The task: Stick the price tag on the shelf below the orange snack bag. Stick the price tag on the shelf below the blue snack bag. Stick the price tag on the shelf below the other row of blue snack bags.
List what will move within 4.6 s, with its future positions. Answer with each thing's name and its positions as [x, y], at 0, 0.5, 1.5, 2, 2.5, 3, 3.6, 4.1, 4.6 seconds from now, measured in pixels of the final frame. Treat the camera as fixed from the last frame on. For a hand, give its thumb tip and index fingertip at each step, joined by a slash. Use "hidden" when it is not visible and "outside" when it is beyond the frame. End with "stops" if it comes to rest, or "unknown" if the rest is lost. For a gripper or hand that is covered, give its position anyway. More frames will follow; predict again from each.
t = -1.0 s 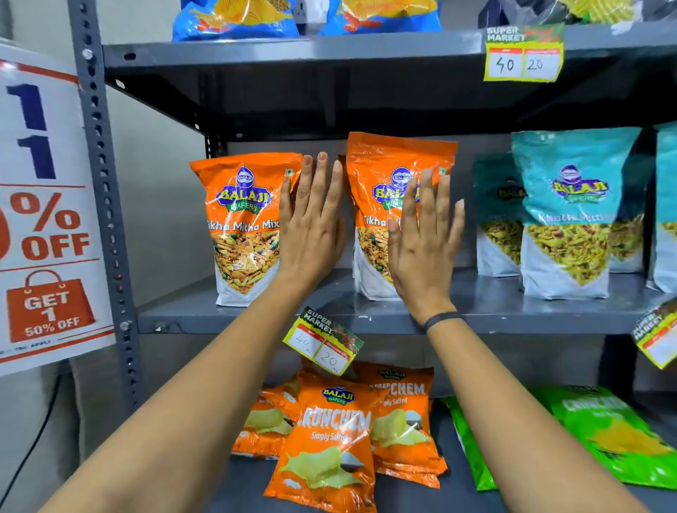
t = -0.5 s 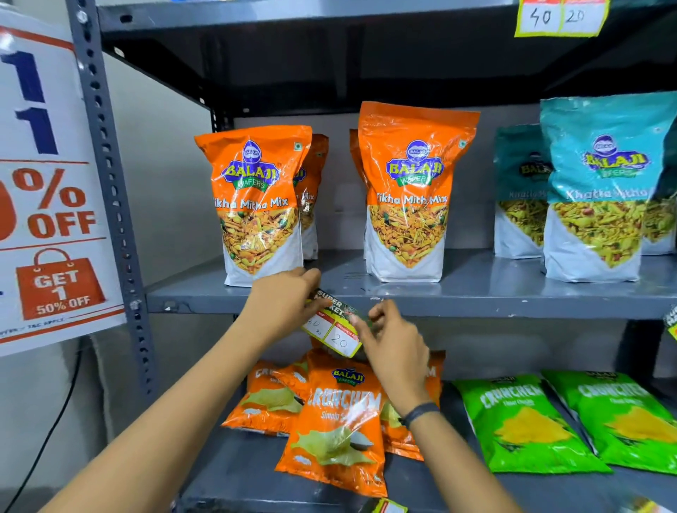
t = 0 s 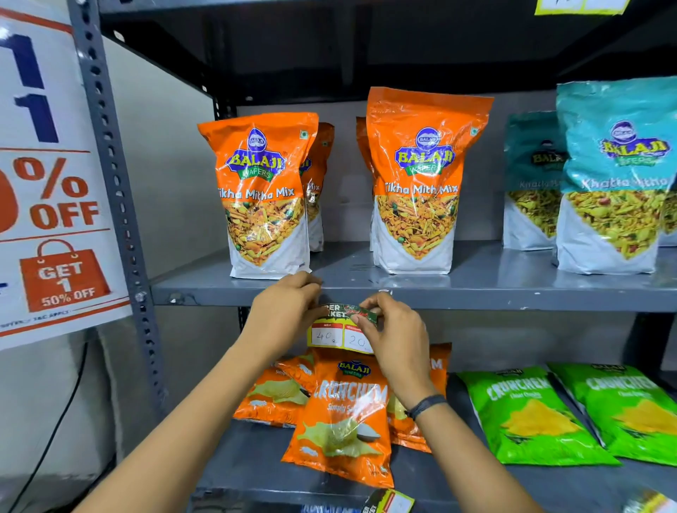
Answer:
yellow supermarket price tag: [342, 329] [345, 312] hidden hidden hidden hidden hidden hidden hidden
yellow supermarket price tag: [653, 505] [653, 505] [653, 505] [653, 505] [653, 505] [653, 505] outside outside outside
left hand: [326, 309]/[309, 308] [338, 289]/[310, 294] outside outside outside outside outside [615, 510]/outside outside
right hand: [353, 313]/[363, 305] [358, 292]/[369, 291] outside outside outside outside [661, 505]/[638, 482] [625, 490]/[626, 484] outside

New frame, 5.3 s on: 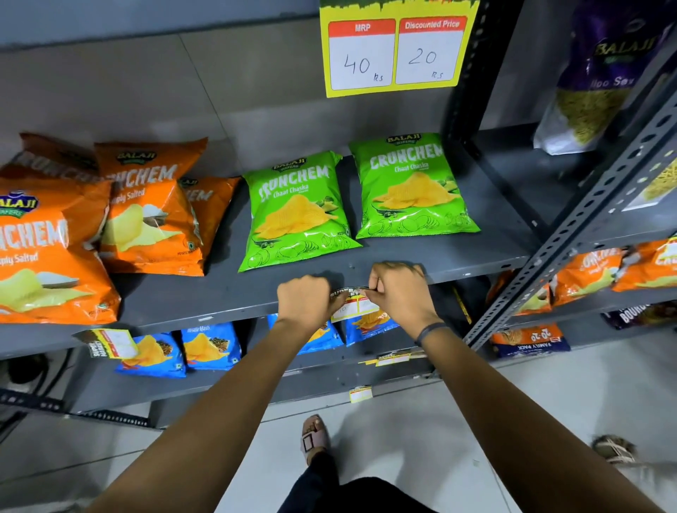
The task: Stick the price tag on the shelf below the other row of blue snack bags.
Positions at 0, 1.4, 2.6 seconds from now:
yellow supermarket price tag: [354, 304] [280, 320] [280, 320]
yellow supermarket price tag: [108, 343] [51, 374] [60, 361]
left hand: [346, 289]/[319, 294] [64, 358]/[34, 377] [74, 337]/[45, 346]
right hand: [367, 292]/[374, 288] [80, 343]/[90, 342] [99, 339]/[103, 341]

